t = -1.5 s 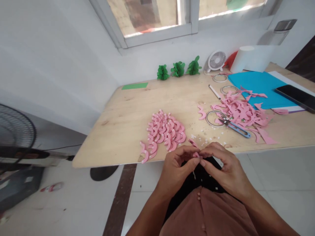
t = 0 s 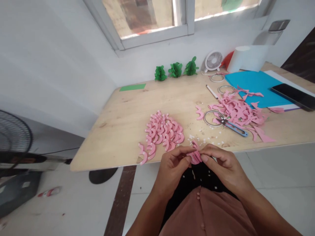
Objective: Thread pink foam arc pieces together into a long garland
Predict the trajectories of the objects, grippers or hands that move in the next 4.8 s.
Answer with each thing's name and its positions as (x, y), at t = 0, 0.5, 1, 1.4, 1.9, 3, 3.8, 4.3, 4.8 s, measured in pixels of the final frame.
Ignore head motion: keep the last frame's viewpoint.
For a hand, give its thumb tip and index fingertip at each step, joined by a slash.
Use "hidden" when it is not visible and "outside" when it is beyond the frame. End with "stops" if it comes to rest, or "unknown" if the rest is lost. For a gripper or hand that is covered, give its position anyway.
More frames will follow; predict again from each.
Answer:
left hand: (194, 157)/(197, 150) (195, 158)/(198, 151) (196, 160)/(197, 152) (197, 160)/(196, 153) (196, 160)/(196, 153) (192, 159)/(193, 153) (193, 167)/(194, 155) (187, 158)/(187, 145) (191, 154)/(187, 145)
right hand: (201, 157)/(194, 160) (201, 158)/(192, 158) (201, 160)/(194, 159) (200, 161)/(193, 160) (200, 160)/(192, 159) (208, 159)/(204, 153) (199, 158)/(202, 166) (199, 163)/(199, 167) (201, 160)/(200, 161)

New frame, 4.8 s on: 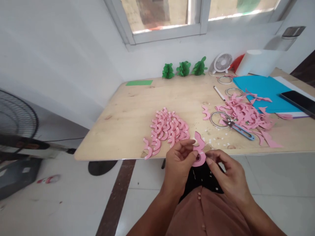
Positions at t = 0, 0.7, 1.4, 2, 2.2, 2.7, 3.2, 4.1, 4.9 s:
stack of joined pink foam arcs: (200, 150) (203, 146) (203, 149) (199, 150) (199, 151) (201, 151) (208, 160) (200, 153) (203, 155)
left hand: (199, 152)/(194, 143) (201, 155)/(195, 144) (200, 155)/(195, 144) (199, 152)/(192, 142) (199, 151)/(195, 145) (199, 151)/(197, 145) (206, 158)/(202, 149) (198, 151)/(195, 145) (201, 153)/(199, 150)
right hand: (208, 159)/(206, 160) (207, 156)/(205, 159) (206, 157)/(205, 162) (209, 157)/(205, 161) (220, 148)/(219, 151) (219, 147)/(214, 142) (212, 155)/(206, 152) (222, 147)/(223, 144) (222, 139)/(220, 138)

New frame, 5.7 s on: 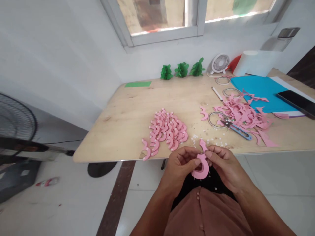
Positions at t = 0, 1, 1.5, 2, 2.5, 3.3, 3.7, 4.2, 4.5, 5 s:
stack of joined pink foam arcs: (202, 161) (200, 157) (199, 156) (198, 156) (198, 156) (149, 144) (150, 148) (177, 154) (187, 149) (193, 149)
pink foam double-arc piece: (146, 149) (146, 149) (147, 150) (137, 151) (141, 149) (143, 147) (124, 157) (170, 164) (185, 160) (189, 157)
left hand: (202, 160)/(201, 154) (173, 153)/(174, 146) (146, 148)/(145, 150) (134, 149)/(132, 144) (140, 145)/(135, 139) (143, 144)/(134, 136) (127, 153)/(123, 148) (172, 161)/(168, 160) (185, 156)/(186, 159) (187, 154)/(190, 156)
right hand: (205, 152)/(205, 158) (202, 153)/(202, 154) (202, 152)/(203, 155) (200, 151)/(201, 154) (201, 152)/(201, 154) (154, 136)/(155, 137) (155, 140)/(157, 142) (180, 150)/(179, 154) (190, 149)/(189, 152) (194, 148)/(194, 152)

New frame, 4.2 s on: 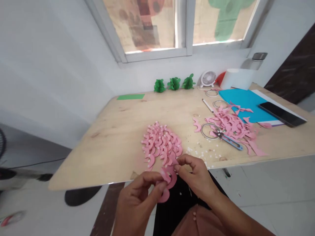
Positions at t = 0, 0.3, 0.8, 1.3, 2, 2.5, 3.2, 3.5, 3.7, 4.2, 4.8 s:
stack of joined pink foam arcs: (172, 172) (182, 165) (188, 164) (186, 170) (186, 175) (184, 172) (183, 171) (183, 171) (183, 171) (183, 173) (180, 173)
pink foam double-arc piece: (165, 185) (182, 179) (184, 175) (184, 174) (183, 177) (181, 175) (180, 174) stops
left hand: (167, 182)/(163, 181) (181, 175)/(182, 177) (183, 172)/(186, 173) (182, 171)/(184, 171) (177, 181)/(181, 178) (177, 178)/(175, 169) (177, 176)/(174, 168) (177, 175)/(175, 170) (178, 174)/(176, 170) (178, 175)/(179, 168) (177, 173)/(177, 172)
right hand: (176, 167)/(175, 171) (185, 165)/(184, 169) (189, 164)/(189, 167) (188, 168)/(187, 172) (188, 169)/(186, 171) (186, 169)/(184, 171) (186, 171)/(184, 173) (185, 172)/(183, 173) (185, 172)/(182, 171) (184, 175)/(181, 171) (186, 170)/(183, 170)

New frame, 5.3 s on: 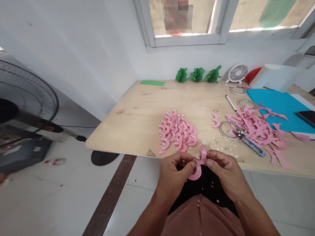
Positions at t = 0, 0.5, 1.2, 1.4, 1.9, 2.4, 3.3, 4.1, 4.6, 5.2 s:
stack of joined pink foam arcs: (199, 164) (199, 165) (197, 173) (196, 174) (196, 175) (197, 174) (200, 188) (197, 179) (203, 175) (204, 171)
left hand: (196, 163)/(196, 162) (197, 165)/(197, 165) (201, 156)/(201, 159) (201, 157)/(201, 160) (201, 158)/(201, 159) (201, 159)/(200, 162) (203, 164)/(204, 161) (200, 161)/(200, 163) (201, 166)/(207, 164) (202, 161)/(207, 162)
right hand: (204, 160)/(201, 159) (204, 160)/(203, 161) (202, 164)/(201, 167) (202, 164)/(200, 168) (202, 165)/(200, 170) (203, 166)/(200, 170) (201, 169)/(203, 177) (201, 166)/(202, 173) (205, 166)/(207, 175) (206, 163)/(209, 173)

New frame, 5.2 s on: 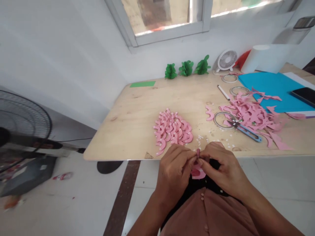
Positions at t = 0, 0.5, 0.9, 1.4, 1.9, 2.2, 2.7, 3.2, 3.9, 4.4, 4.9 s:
stack of joined pink foam arcs: (198, 167) (197, 165) (199, 160) (199, 144) (187, 117) (189, 113) (186, 114) stops
left hand: (195, 158)/(200, 158) (193, 151)/(197, 152) (196, 149)/(201, 146) (197, 132)/(201, 133) (188, 105)/(189, 106) (189, 103)/(191, 105) (186, 103)/(189, 106) (185, 103)/(188, 104) (187, 105)/(189, 105) (187, 105)/(188, 107) (187, 105)/(187, 108)
right hand: (200, 159)/(203, 168) (200, 154)/(205, 164) (202, 149)/(204, 156) (199, 132)/(200, 138) (188, 106)/(189, 111) (191, 105)/(192, 110) (189, 106)/(190, 111) (189, 107)/(191, 112) stops

